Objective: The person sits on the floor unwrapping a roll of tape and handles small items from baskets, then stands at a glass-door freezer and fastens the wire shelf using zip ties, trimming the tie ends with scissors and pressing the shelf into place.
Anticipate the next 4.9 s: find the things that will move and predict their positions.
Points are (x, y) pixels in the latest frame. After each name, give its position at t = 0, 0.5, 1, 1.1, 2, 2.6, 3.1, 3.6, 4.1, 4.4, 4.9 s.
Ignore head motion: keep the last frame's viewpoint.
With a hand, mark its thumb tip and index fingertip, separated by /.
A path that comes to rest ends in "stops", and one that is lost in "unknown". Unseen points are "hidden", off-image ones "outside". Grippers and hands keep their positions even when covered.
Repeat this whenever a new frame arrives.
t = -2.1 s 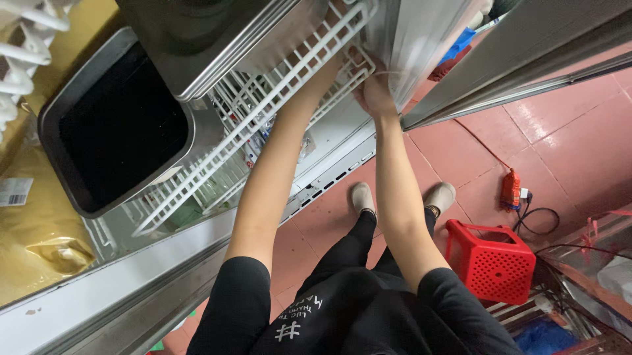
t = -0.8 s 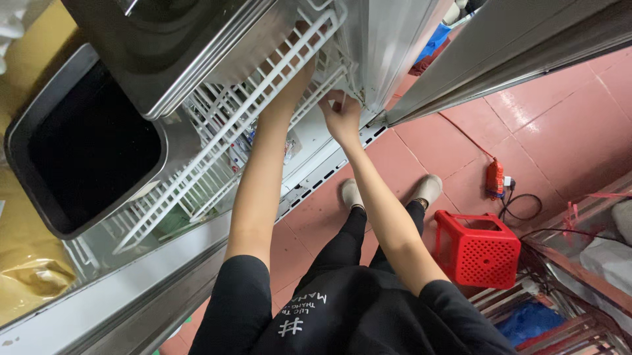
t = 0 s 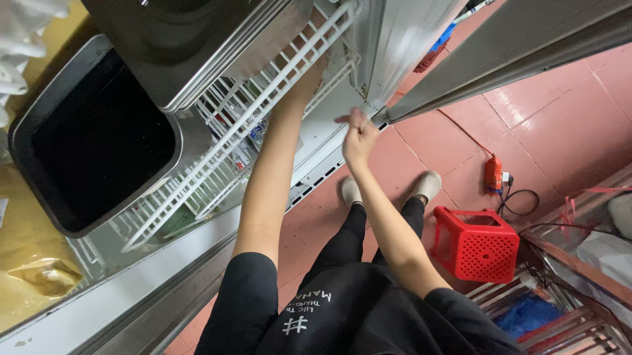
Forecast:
white zip ties: (359, 122) (357, 62) (379, 77) (381, 79) (414, 102) (365, 47) (351, 51) (356, 62) (360, 72) hidden hidden
left hand: (320, 39)/(318, 16) (322, 36)/(323, 23) (316, 21)/(312, 11) (316, 23)/(313, 12) (355, 11)/(341, 10) (345, 29)/(327, 24) (324, 34)/(309, 25) (326, 44)/(313, 30) (316, 46)/(305, 25) (312, 49)/(302, 25) (340, 40)/(326, 24)
right hand: (354, 110)/(340, 117) (354, 64)/(358, 56) (342, 15)/(354, 30) (345, 10)/(356, 26) (390, 107)/(378, 122) (353, 54)/(358, 51) (350, 48)/(355, 47) (382, 82)/(384, 81) (352, 62)/(355, 59) (358, 41)/(353, 40) (351, 42)/(344, 50)

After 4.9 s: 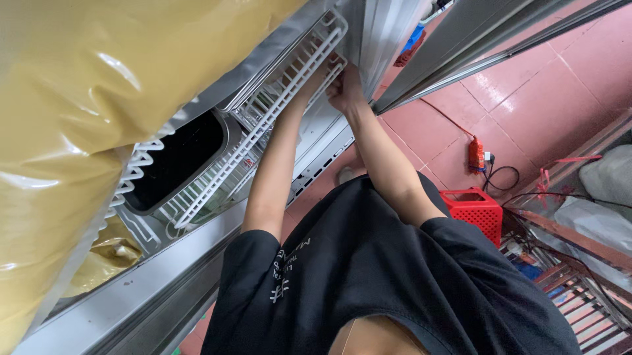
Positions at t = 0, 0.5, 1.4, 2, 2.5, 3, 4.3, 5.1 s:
left hand: (329, 45)/(316, 31) (325, 52)/(317, 44) (319, 46)/(311, 43) (317, 27)/(299, 16) (327, 32)/(320, 34) (287, 53)/(279, 47) (322, 42)/(311, 26) (314, 50)/(303, 28)
right hand: (339, 46)/(333, 54) (346, 74)/(337, 89) (327, 55)/(329, 55) (323, 58)/(328, 62) (325, 51)/(330, 52) (323, 57)/(326, 51) (327, 68)/(328, 58) (323, 64)/(325, 59)

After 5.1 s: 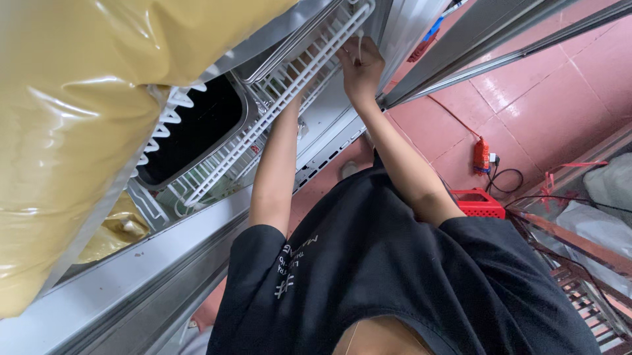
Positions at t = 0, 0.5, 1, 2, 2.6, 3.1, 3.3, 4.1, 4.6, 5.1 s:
left hand: (330, 36)/(320, 13) (343, 28)/(333, 2) (339, 32)/(327, 13) (315, 42)/(304, 33) (343, 33)/(329, 29) (321, 56)/(311, 52) (329, 60)/(318, 55) (309, 44)/(297, 35) (316, 32)/(309, 11) (325, 30)/(319, 6)
right hand: (339, 50)/(341, 45) (340, 51)/(344, 43) (344, 46)/(349, 36) (344, 44)/(343, 36) (345, 48)/(344, 40) (362, 47)/(362, 36) (362, 57)/(363, 43) (336, 44)/(336, 37) (338, 39)/(342, 22) (339, 38)/(340, 26)

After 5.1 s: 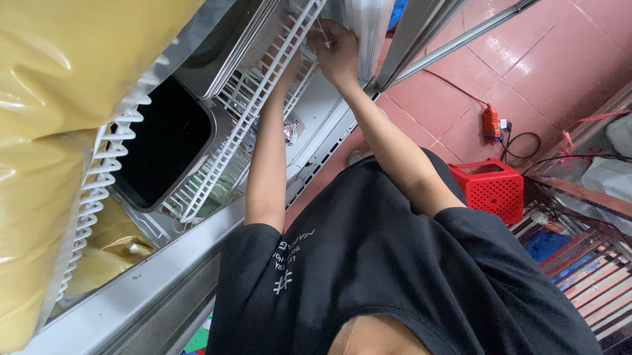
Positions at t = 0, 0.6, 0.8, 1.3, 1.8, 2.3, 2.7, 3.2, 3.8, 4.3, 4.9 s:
white zip ties: (324, 35) (324, 36) (324, 37) (325, 37) (333, 31) (324, 30) (317, 29) (330, 23) (346, 15) hidden hidden
left hand: (300, 25)/(289, 2) (303, 26)/(291, 5) (305, 26)/(294, 9) (305, 24)/(289, 5) (294, 20)/(282, 3) (293, 34)/(287, 27) (294, 33)/(284, 39) (315, 36)/(311, 36) (319, 14)/(310, 12) (323, 13)/(320, 10) outside
right hand: (313, 31)/(312, 18) (312, 32)/(312, 21) (313, 33)/(313, 22) (313, 34)/(314, 21) (314, 34)/(323, 30) (306, 33)/(301, 24) (301, 25)/(299, 18) (303, 36)/(301, 35) (330, 1)/(325, 3) outside/(344, 8) (360, 22)/(367, 31)

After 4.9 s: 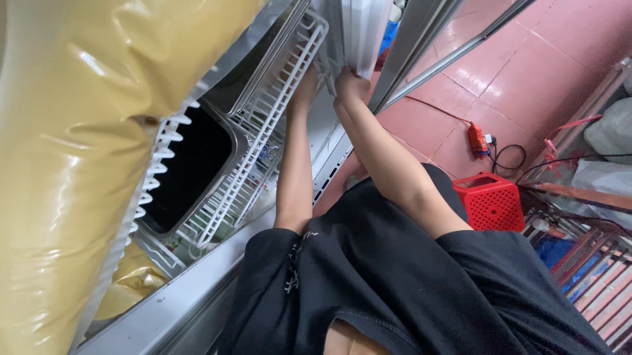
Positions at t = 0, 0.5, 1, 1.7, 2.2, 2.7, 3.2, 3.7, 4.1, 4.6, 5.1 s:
white zip ties: hidden hidden hidden (364, 114) (360, 109) hidden hidden hidden hidden hidden (323, 85)
left hand: (309, 45)/(304, 45) (300, 50)/(290, 39) (299, 54)/(289, 50) (300, 60)/(290, 44) (296, 66)/(288, 52) (299, 74)/(296, 63) (296, 73)/(292, 63) (297, 75)/(292, 65) (299, 76)/(294, 62) (307, 78)/(295, 63) (300, 83)/(295, 68)
right hand: (345, 61)/(351, 68) (340, 71)/(340, 79) (336, 82)/(335, 70) (323, 76)/(319, 67) (320, 82)/(316, 74) (312, 82)/(313, 64) (320, 85)/(316, 66) (324, 88)/(314, 65) (322, 86)/(313, 63) (323, 85)/(315, 64) (326, 85)/(320, 71)

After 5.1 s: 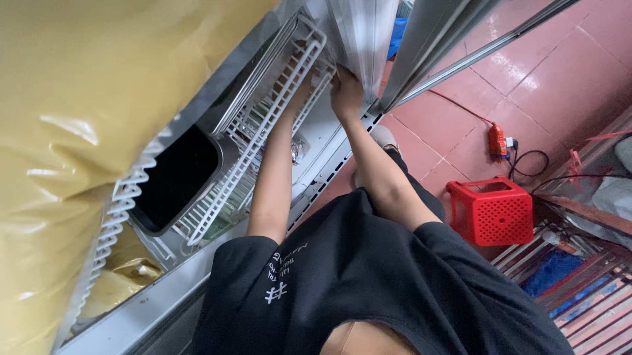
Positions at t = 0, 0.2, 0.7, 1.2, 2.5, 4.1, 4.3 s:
white zip ties: (337, 74) (366, 97) (425, 142) (415, 167) (602, 34) hidden hidden
left hand: (313, 70)/(309, 53) (316, 66)/(312, 63) (357, 175)/(358, 164) (344, 116)/(342, 107) (413, 131)/(403, 131) (573, 53)/(559, 66) (563, 69)/(540, 83)
right hand: (340, 74)/(335, 59) (348, 107)/(347, 104) (411, 148)/(412, 152) (418, 169)/(417, 180) (614, 48)/(595, 57) outside outside

